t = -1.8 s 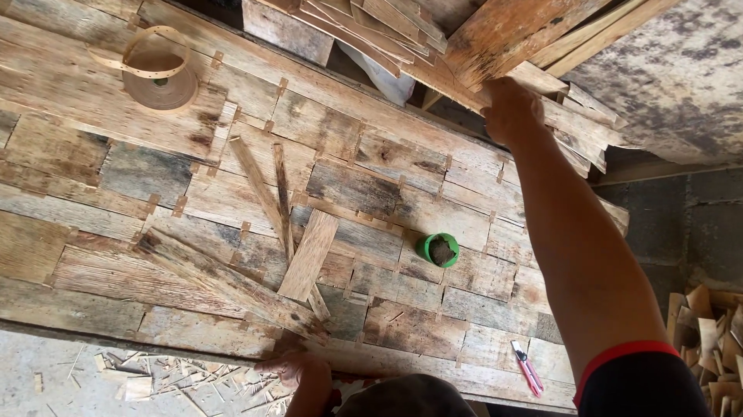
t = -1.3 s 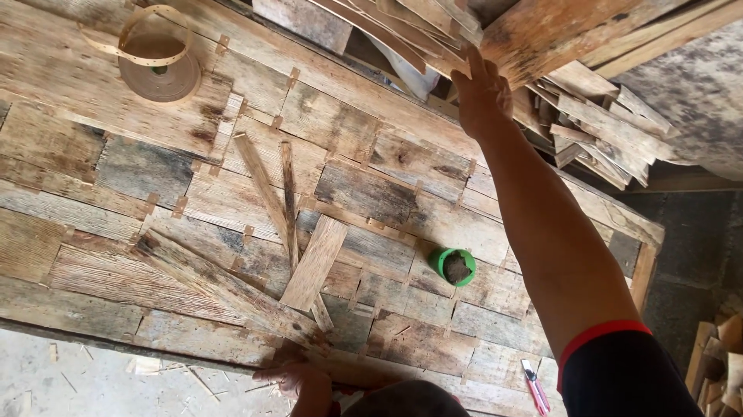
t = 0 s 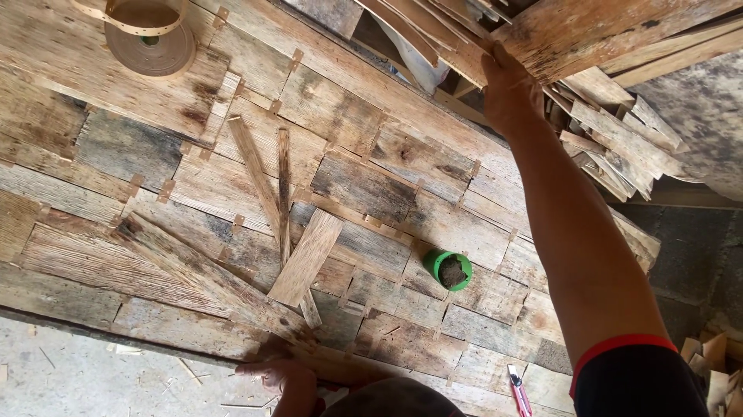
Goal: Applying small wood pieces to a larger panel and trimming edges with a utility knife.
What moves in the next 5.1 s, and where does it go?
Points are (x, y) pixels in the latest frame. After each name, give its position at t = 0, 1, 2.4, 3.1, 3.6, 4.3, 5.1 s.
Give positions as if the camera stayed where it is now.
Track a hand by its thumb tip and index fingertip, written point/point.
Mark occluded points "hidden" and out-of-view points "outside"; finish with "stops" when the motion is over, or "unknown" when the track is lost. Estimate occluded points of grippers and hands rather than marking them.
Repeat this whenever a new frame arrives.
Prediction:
red utility knife: (519, 393) (519, 393) (519, 393) (519, 393) (519, 393) (519, 393) (510, 375)
light rectangular veneer piece: hidden hidden hidden (455, 35) (511, 150) (426, 365) (512, 345)
veneer piece with dark knot: hidden (456, 28) (345, 198) stops
left hand: (263, 349)/(263, 372) (244, 368)/(274, 364) (237, 400)/(247, 354) (230, 370)/(274, 369) (252, 332)/(237, 346) (385, 379)/(386, 372) (489, 352)/(487, 348)
right hand: (490, 87)/(484, 58) (527, 1)/(516, 5) (405, 175)/(402, 178) (491, 84)/(488, 59) (517, 201)/(526, 192) (462, 352)/(463, 341) (509, 390)/(519, 380)

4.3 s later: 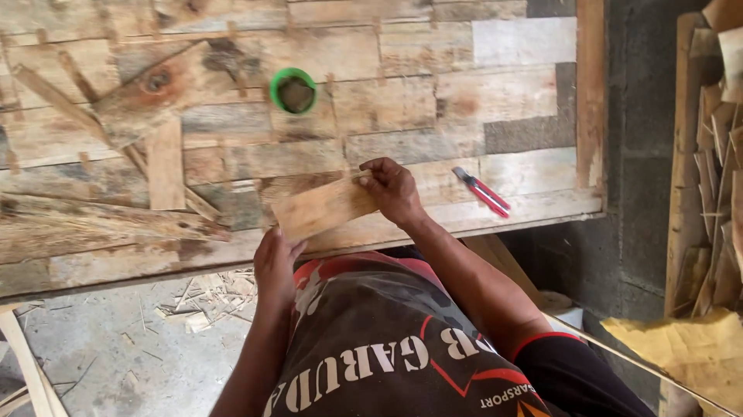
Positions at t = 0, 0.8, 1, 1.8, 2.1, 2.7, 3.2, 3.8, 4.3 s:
red utility knife: (483, 192) (478, 189) (475, 191) (566, 170) (564, 158) (558, 156) (552, 155) stops
light rectangular veneer piece: (325, 206) (448, 154) (460, 150) (522, 158) (519, 147) (516, 147) (510, 148) stops
left hand: (276, 231)/(290, 228) (415, 171)/(413, 169) (426, 165)/(424, 162) (485, 165)/(483, 160) (459, 170)/(471, 163) (457, 176)/(475, 161) stops
right hand: (363, 179)/(363, 170) (482, 204)/(492, 189) (484, 198)/(490, 192) (550, 163)/(553, 166) (548, 151)/(552, 154) (542, 149)/(548, 153) (536, 153)/(544, 154) (537, 156)/(538, 156) (537, 157)/(537, 155)

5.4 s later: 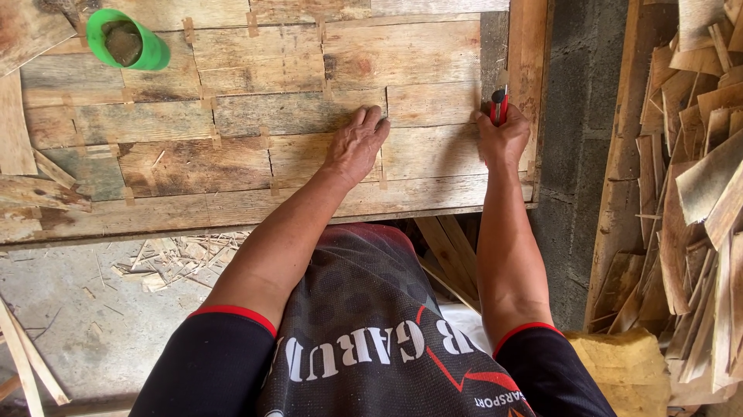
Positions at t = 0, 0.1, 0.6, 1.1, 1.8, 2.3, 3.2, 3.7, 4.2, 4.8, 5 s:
red utility knife: (498, 110) (498, 109) (495, 108) (495, 109) (497, 108) (499, 108) (520, 125) (465, 141) (422, 139) (413, 138) (414, 138)
left hand: (358, 138)/(383, 118) (362, 137)/(385, 119) (365, 124)/(387, 117) (365, 129)/(384, 114) (374, 123)/(393, 103) (380, 123)/(399, 109) (393, 113)/(392, 90) (380, 121)/(390, 116) (391, 141)/(391, 120) (389, 138)/(395, 118) (388, 137)/(397, 117)
right hand: (481, 115)/(485, 113) (480, 114)/(485, 113) (479, 113)/(481, 112) (479, 112)/(480, 110) (478, 112)/(481, 111) (479, 113)/(481, 110) (524, 117)/(515, 114) (472, 146)/(463, 137) (443, 138)/(428, 128) (438, 139)/(421, 126) (440, 143)/(421, 127)

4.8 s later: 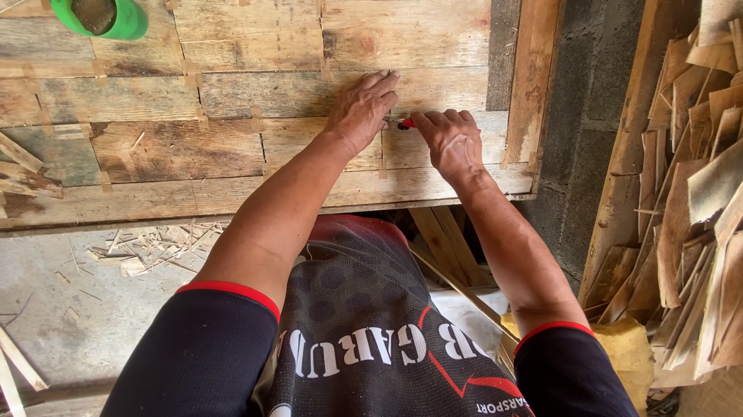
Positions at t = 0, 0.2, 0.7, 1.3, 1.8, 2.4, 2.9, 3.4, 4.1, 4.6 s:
red utility knife: (407, 124) (408, 124) (412, 125) (419, 122) (427, 123) (446, 124) (471, 128) (444, 135) (408, 125) (406, 126)
right hand: (434, 126)/(416, 112) (435, 130)/(416, 113) (441, 126)/(421, 116) (452, 123)/(425, 112) (459, 127)/(432, 114) (478, 128)/(448, 121) (481, 122)/(473, 123) (458, 133)/(452, 131) (430, 124)/(414, 116) (425, 126)/(412, 115)

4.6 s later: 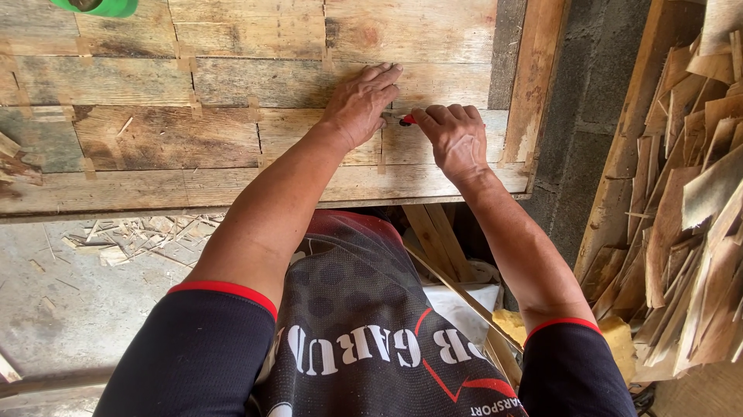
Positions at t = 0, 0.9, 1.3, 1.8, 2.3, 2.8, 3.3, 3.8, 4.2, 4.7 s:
red utility knife: (410, 119) (413, 120) (442, 120) (485, 105) (503, 96) (502, 88) (516, 85) (516, 84) (520, 88) (516, 92)
left hand: (382, 124)/(392, 93) (375, 103)/(385, 101) (373, 114)/(387, 99) (377, 118)/(388, 94) (383, 103)/(383, 98) (380, 90)/(383, 97) (356, 63)/(369, 43) (406, 91)/(406, 49) (405, 92)/(408, 50) (406, 99)/(410, 57)
right hand: (429, 120)/(416, 109) (445, 126)/(428, 115) (466, 122)/(452, 112) (491, 125)/(493, 88) (485, 103)/(487, 86) (480, 102)/(485, 85) (496, 96)/(496, 79) (495, 94)/(497, 79) (494, 100)/(499, 80) (492, 103)/(496, 86)

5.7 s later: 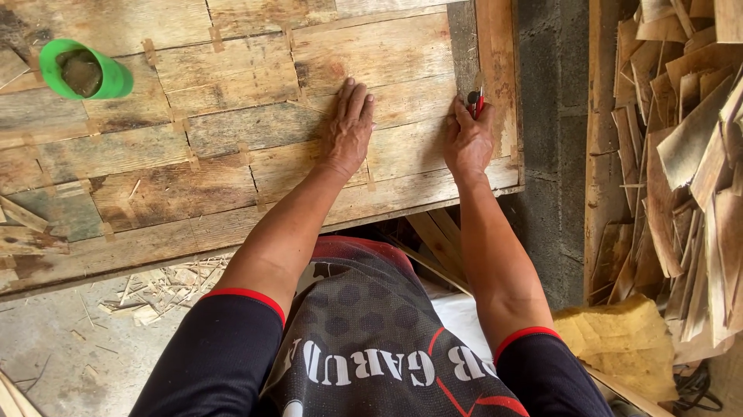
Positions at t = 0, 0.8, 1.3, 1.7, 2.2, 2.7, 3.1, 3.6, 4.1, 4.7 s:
red utility knife: (476, 104) (471, 105) (473, 103) (437, 81) (426, 69) (432, 63) (425, 58) (409, 104) (225, 189) (188, 180)
thin wood sliver: hidden hidden hidden hidden hidden hidden hidden (151, 166) (54, 217) outside
left hand: (362, 119)/(372, 90) (360, 115)/(363, 88) (359, 118)/(364, 97) (367, 121)/(368, 101) (353, 118)/(365, 103) (322, 115)/(325, 125) (313, 110)/(315, 111) (153, 171)/(149, 162) (32, 224)/(27, 225) outside
right hand: (455, 117)/(455, 103) (452, 118)/(448, 108) (452, 114)/(450, 112) (427, 94)/(422, 90) (419, 89)/(415, 84) (425, 87)/(421, 76) (419, 83)/(414, 73) (398, 128)/(395, 120) (235, 195)/(229, 185) (188, 179)/(189, 168)

